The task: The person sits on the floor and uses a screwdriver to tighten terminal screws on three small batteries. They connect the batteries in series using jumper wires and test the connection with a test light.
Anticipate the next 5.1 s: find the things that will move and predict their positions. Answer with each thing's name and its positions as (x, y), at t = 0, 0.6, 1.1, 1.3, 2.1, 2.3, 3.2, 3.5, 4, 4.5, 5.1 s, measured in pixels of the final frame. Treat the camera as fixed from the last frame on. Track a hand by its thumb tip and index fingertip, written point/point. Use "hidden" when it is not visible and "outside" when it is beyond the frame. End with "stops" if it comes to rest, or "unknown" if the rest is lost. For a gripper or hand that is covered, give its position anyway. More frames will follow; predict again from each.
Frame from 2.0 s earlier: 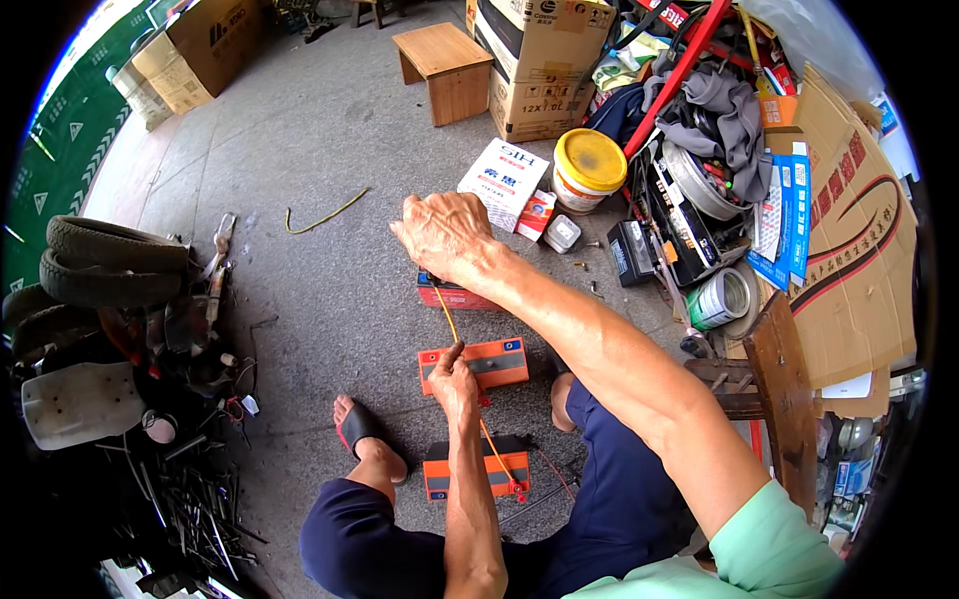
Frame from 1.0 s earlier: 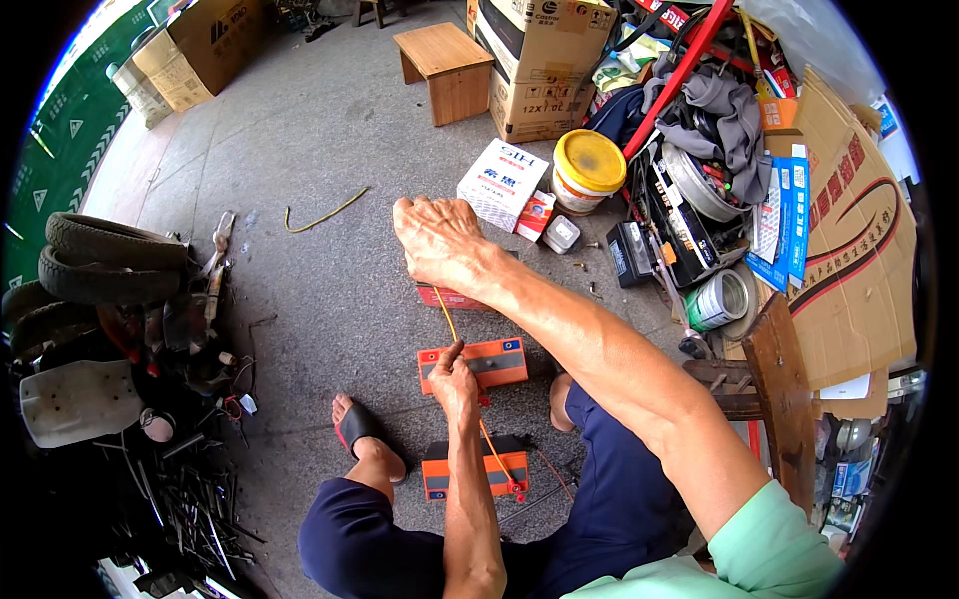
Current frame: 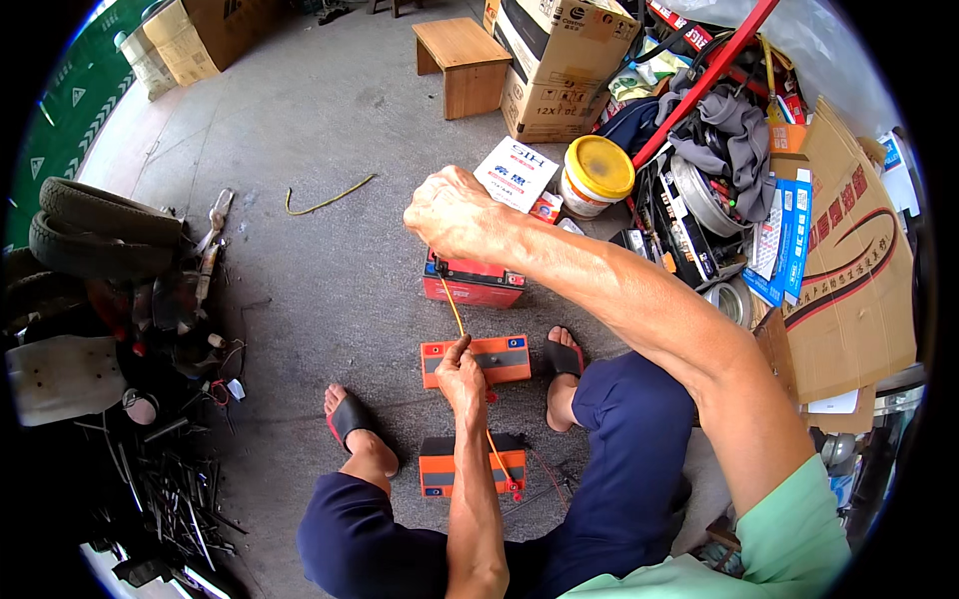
red-handled screwdriver: (436, 259) (436, 226) (436, 176) (473, 200) (514, 236) (504, 241) (442, 274) (495, 275) (503, 311) (508, 301) (442, 385)
yellow jumper wire: (457, 316) (452, 325) (476, 350) (530, 366) stops
small terminal screw: hidden hidden hidden hidden hidden hidden hidden hidden hidden (415, 380) (353, 394)
left hand: (464, 350)/(468, 336) (459, 350)/(459, 335) (448, 380)/(436, 370) (444, 386)/(432, 376) (518, 392)/(510, 385) (518, 392)/(509, 387) (451, 360)/(438, 355) (436, 371)/(436, 373) (403, 386)/(409, 376) (403, 383)/(417, 376) (345, 396)/(352, 393)
right hand: (434, 227)/(434, 229) (418, 236)/(410, 234) (492, 178)/(497, 226) (523, 197)/(502, 221) (526, 251)/(526, 299) (514, 254)/(531, 311) (469, 294)/(478, 329) (494, 283)/(498, 287) (490, 313)/(508, 306) (498, 303)/(511, 297) (467, 377)/(468, 351)

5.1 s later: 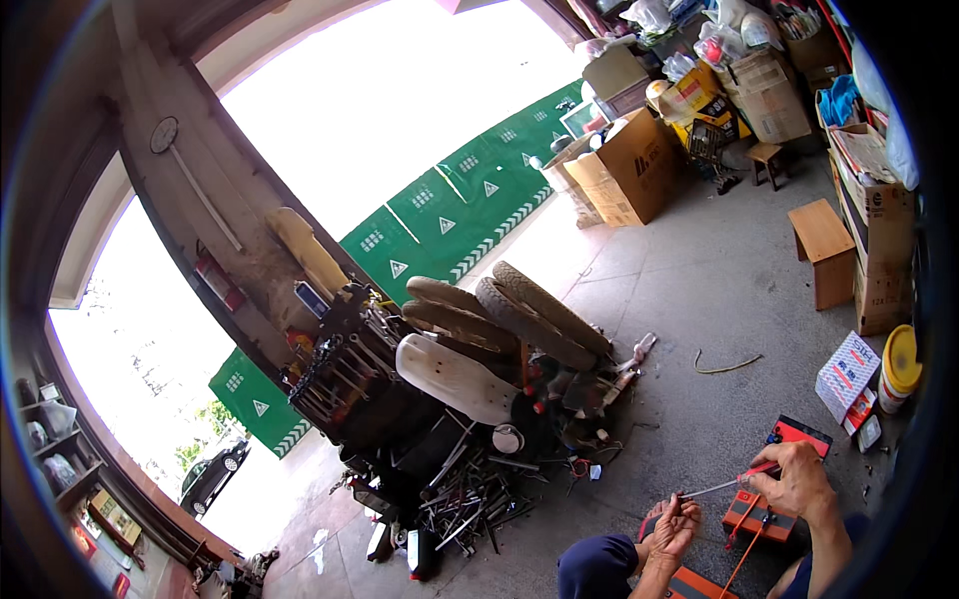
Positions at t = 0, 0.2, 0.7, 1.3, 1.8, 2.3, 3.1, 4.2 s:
red-handled screwdriver: (736, 481) (737, 478) (754, 448) (789, 445) (788, 465) (779, 486) (762, 500) hidden
yellow jumper wire: (779, 490) (779, 490) (779, 490) (779, 490) (769, 487) (772, 480) (772, 476) (786, 465)
small terminal screw: (679, 497) (677, 486) (672, 457) (733, 450) (747, 482) (734, 518) (730, 522) hidden
left hand: (673, 496)/(679, 496) (670, 483)/(677, 484) (659, 455)/(673, 451) (726, 502)/(726, 504) (720, 537)/(720, 533) (713, 531)/(717, 527) (712, 532)/(716, 527) (733, 527)/(732, 527)
right hand: (749, 479)/(757, 468) (749, 473)/(759, 471) (776, 431)/(779, 436) (808, 427)/(806, 439) (801, 448)/(804, 454) (791, 469)/(798, 469) (773, 480)/(784, 478) (747, 524)/(755, 510)

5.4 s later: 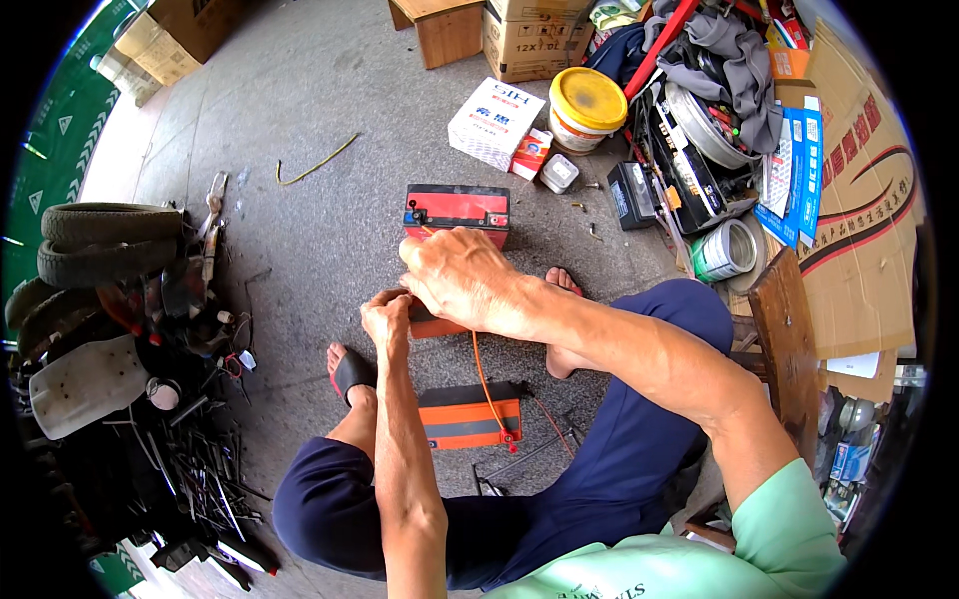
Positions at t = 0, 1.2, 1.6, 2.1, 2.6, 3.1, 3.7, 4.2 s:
yellow jumper wire: (427, 229) (456, 285) (450, 286) (443, 288) (447, 291) (446, 289) hidden hidden
right hand: (406, 278)/(427, 268) (420, 253)/(440, 240) (398, 265)/(417, 247) (393, 255)/(414, 239) (393, 260)/(414, 243) (396, 261)/(414, 242) (394, 260)/(412, 242) (388, 251)/(406, 235)

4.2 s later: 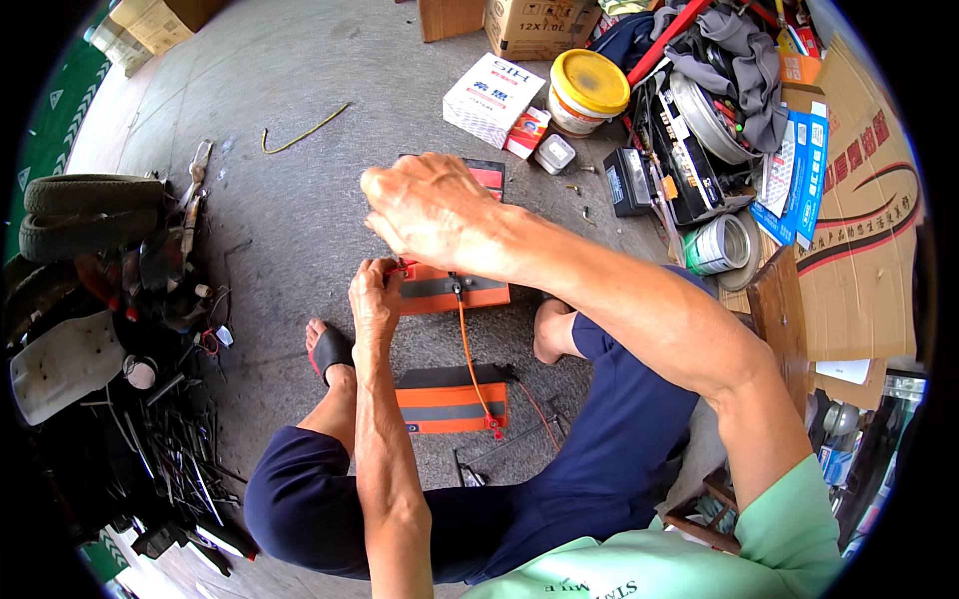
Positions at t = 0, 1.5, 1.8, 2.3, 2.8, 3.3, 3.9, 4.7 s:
right hand: (375, 219)/(395, 203) (396, 255)/(386, 227) (394, 263)/(389, 243) (390, 253)/(391, 234) (382, 268)/(371, 243) (383, 263)/(376, 232) (362, 258)/(375, 227) (358, 255)/(370, 222)

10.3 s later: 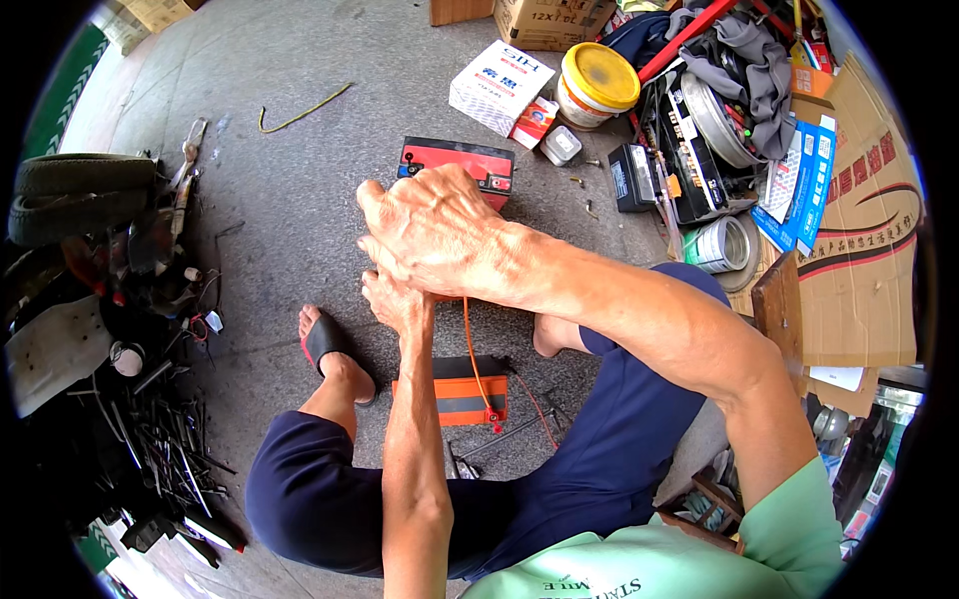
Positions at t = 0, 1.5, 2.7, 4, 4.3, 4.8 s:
left hand: (420, 262)/(382, 255) (521, 274)/(539, 244) (376, 364)/(352, 303) (360, 352)/(332, 303) (321, 332)/(297, 303) (451, 333)/(440, 305)
right hand: (382, 246)/(388, 204) (384, 250)/(369, 229) (415, 249)/(407, 241) (415, 271)/(412, 262) (402, 273)/(393, 260) (331, 226)/(342, 227)

